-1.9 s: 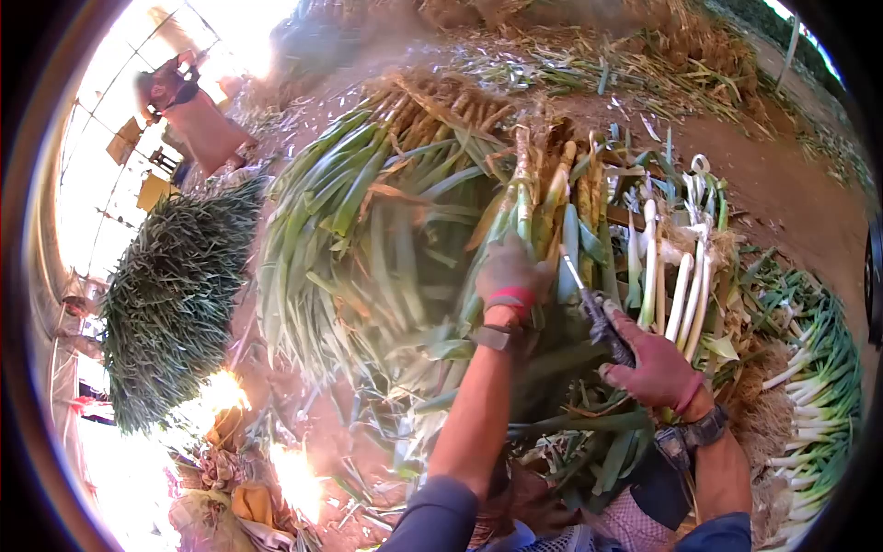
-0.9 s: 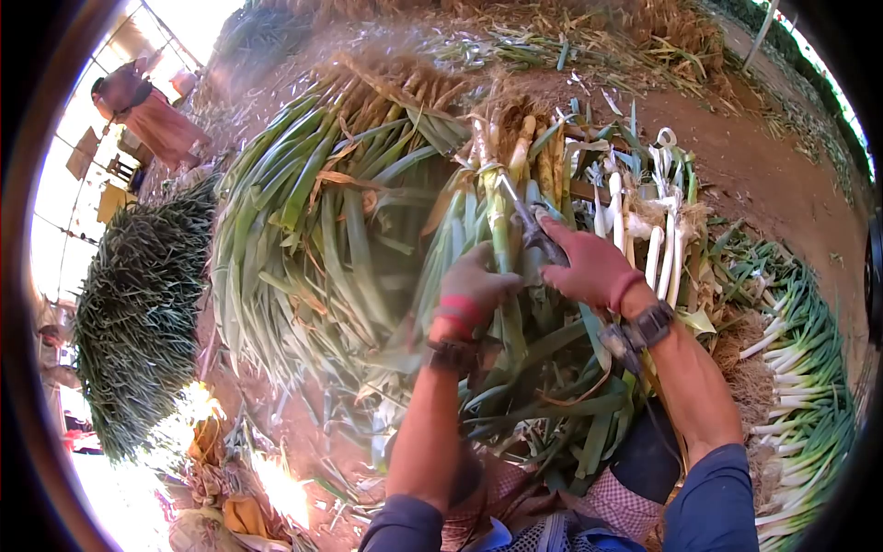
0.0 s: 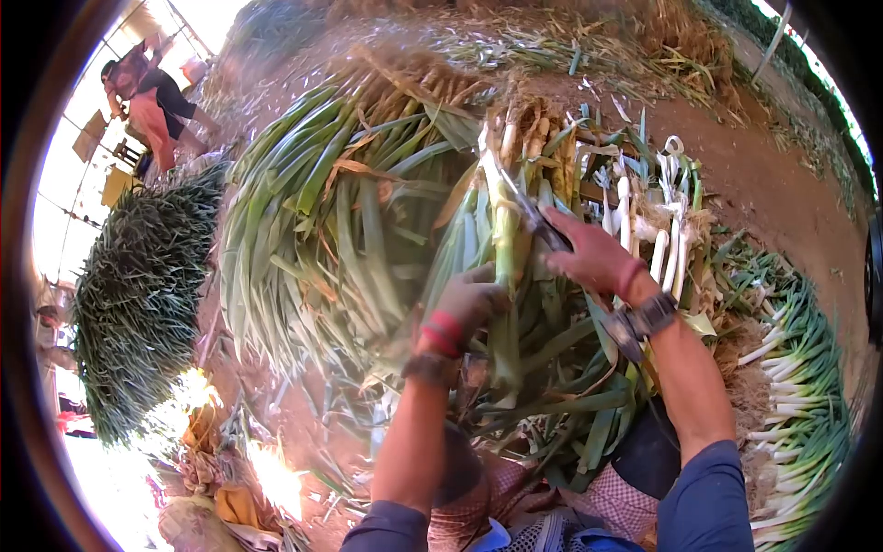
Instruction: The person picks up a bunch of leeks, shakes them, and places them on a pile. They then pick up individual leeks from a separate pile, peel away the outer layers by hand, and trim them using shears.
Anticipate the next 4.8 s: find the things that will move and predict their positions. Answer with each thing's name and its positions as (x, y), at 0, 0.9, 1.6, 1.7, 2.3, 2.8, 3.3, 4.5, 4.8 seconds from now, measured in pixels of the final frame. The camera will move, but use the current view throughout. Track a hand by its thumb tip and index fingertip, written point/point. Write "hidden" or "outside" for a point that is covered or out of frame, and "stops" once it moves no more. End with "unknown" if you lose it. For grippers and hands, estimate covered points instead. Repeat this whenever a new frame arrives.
air gun with metal nozzle: (538, 225) (592, 278) (592, 258) (599, 287) (580, 243) (623, 215) (594, 319) (532, 171) (561, 238)
leek: (504, 255) (553, 268) (574, 265) (567, 260) (583, 256) (655, 316) (647, 276) stops
leek: hidden hidden hidden hidden hidden (482, 198) (469, 211) (505, 226) (516, 237)
left hand: (502, 291)/(514, 280) (551, 295)/(548, 291) (557, 282)/(546, 242) (555, 280)/(541, 239) (577, 291)/(567, 267) (637, 352)/(628, 325) (460, 227)/(452, 226) (527, 257)/(495, 244) (537, 270)/(510, 267)
right hand: (549, 260)/(550, 210) (610, 329)/(607, 266) (610, 311)/(605, 250) (620, 340)/(610, 277) (591, 282)/(585, 224) (627, 249)/(632, 205) (612, 364)/(609, 297) (536, 193)/(537, 157) (572, 279)/(570, 223)

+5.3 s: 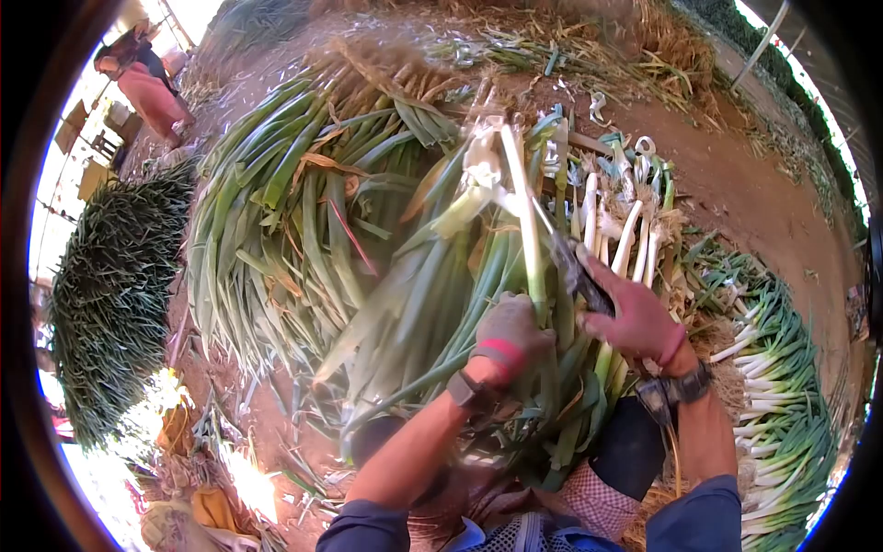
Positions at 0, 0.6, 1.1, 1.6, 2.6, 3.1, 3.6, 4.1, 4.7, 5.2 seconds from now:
air gun with metal nozzle: (573, 269) (618, 258) (557, 268) (569, 263) (567, 292) (556, 302) (546, 297) (517, 273) (515, 174) (528, 278)
leek: (537, 283) (580, 262) stops
leek: hidden (497, 211) (529, 231) (529, 224) (519, 230) (501, 230) (480, 221) (468, 219) (475, 203) (470, 216)
left hand: (549, 328)/(523, 315) (524, 241)/(503, 236) (546, 289)/(536, 276) (553, 294)/(544, 285) (523, 256)/(506, 250) (487, 254)/(489, 257) (465, 237)/(468, 239) (452, 228)/(445, 235) (484, 251)/(463, 232) (475, 243)/(455, 234)
right hand: (585, 314)/(586, 247) (617, 292)/(628, 245) (563, 311)/(570, 247) (572, 306)/(581, 252) (572, 339)/(580, 279) (566, 349)/(573, 275) (555, 336)/(562, 271) (524, 312)/(530, 254) (513, 196)/(527, 160) (535, 322)/(539, 260)

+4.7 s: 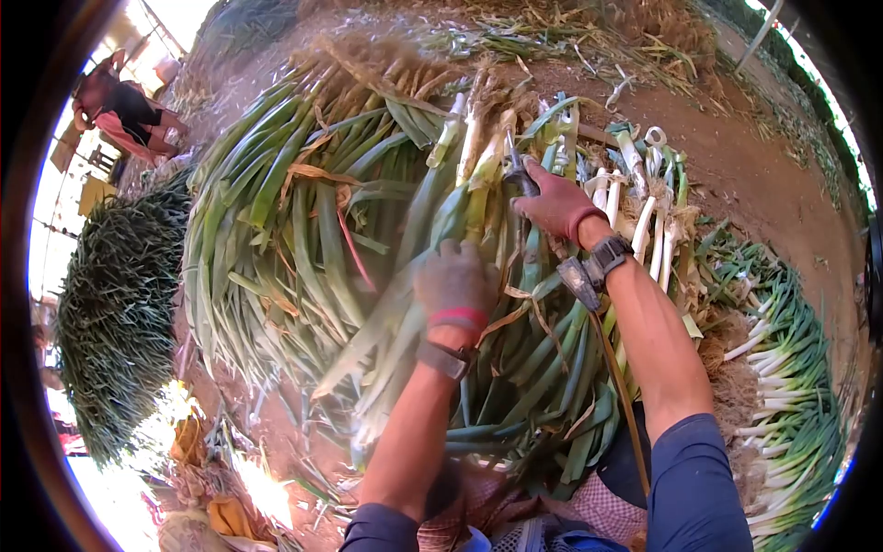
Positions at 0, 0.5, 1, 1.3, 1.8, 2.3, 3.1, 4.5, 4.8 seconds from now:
air gun with metal nozzle: (520, 177) (537, 300) (557, 298) (544, 226) (551, 269) (633, 126) (492, 322) (600, 332) (632, 272)
leek: (476, 214) (471, 235) (477, 282) (496, 282) (569, 334) (572, 289) stops
leek: (462, 172) (462, 172) (462, 172) (462, 172) (462, 172) (462, 172) (445, 230) (554, 256) (643, 334)
left hand: (489, 264)/(465, 244) (478, 256)/(457, 246) (499, 291)/(470, 284) (514, 299)/(487, 293) (563, 359)/(554, 351) (575, 320)/(558, 312) (441, 260)/(428, 252) (555, 294)/(533, 284) (630, 338)/(618, 332)
right hand: (519, 201)/(533, 160) (546, 350)/(550, 277) (559, 348)/(569, 278) (548, 258)/(556, 204) (568, 308)/(559, 240) (636, 149)/(639, 118) (513, 367)/(511, 301) (608, 383)/(613, 304) (634, 315)/(640, 252)

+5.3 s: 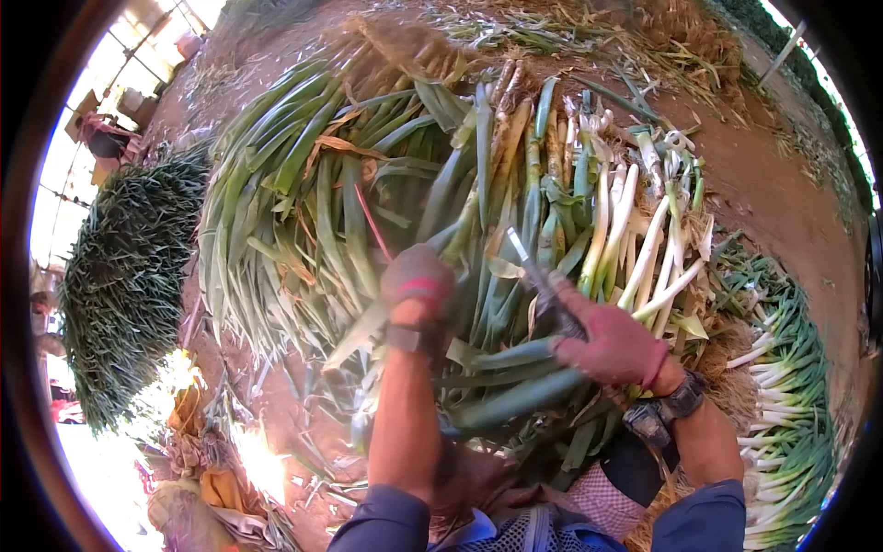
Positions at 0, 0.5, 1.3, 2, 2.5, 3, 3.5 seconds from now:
air gun with metal nozzle: (546, 294) (497, 271) (506, 181) (523, 298) (601, 296) (676, 331) (691, 325)
leek: (464, 225) (458, 227) (459, 208) (478, 217) (516, 209) (609, 249) hidden
left hand: (440, 261)/(435, 258) (445, 254)/(440, 252) (462, 239)/(442, 215) (471, 255)/(453, 228) (502, 241)/(486, 237) (595, 266)/(598, 261) (642, 357)/(647, 335)
right hand: (556, 352)/(562, 286) (499, 305)/(510, 251) (507, 205)/(519, 160) (536, 354)/(545, 291) (602, 366)/(615, 296) (670, 373)/(691, 308) (679, 376)/(692, 316)

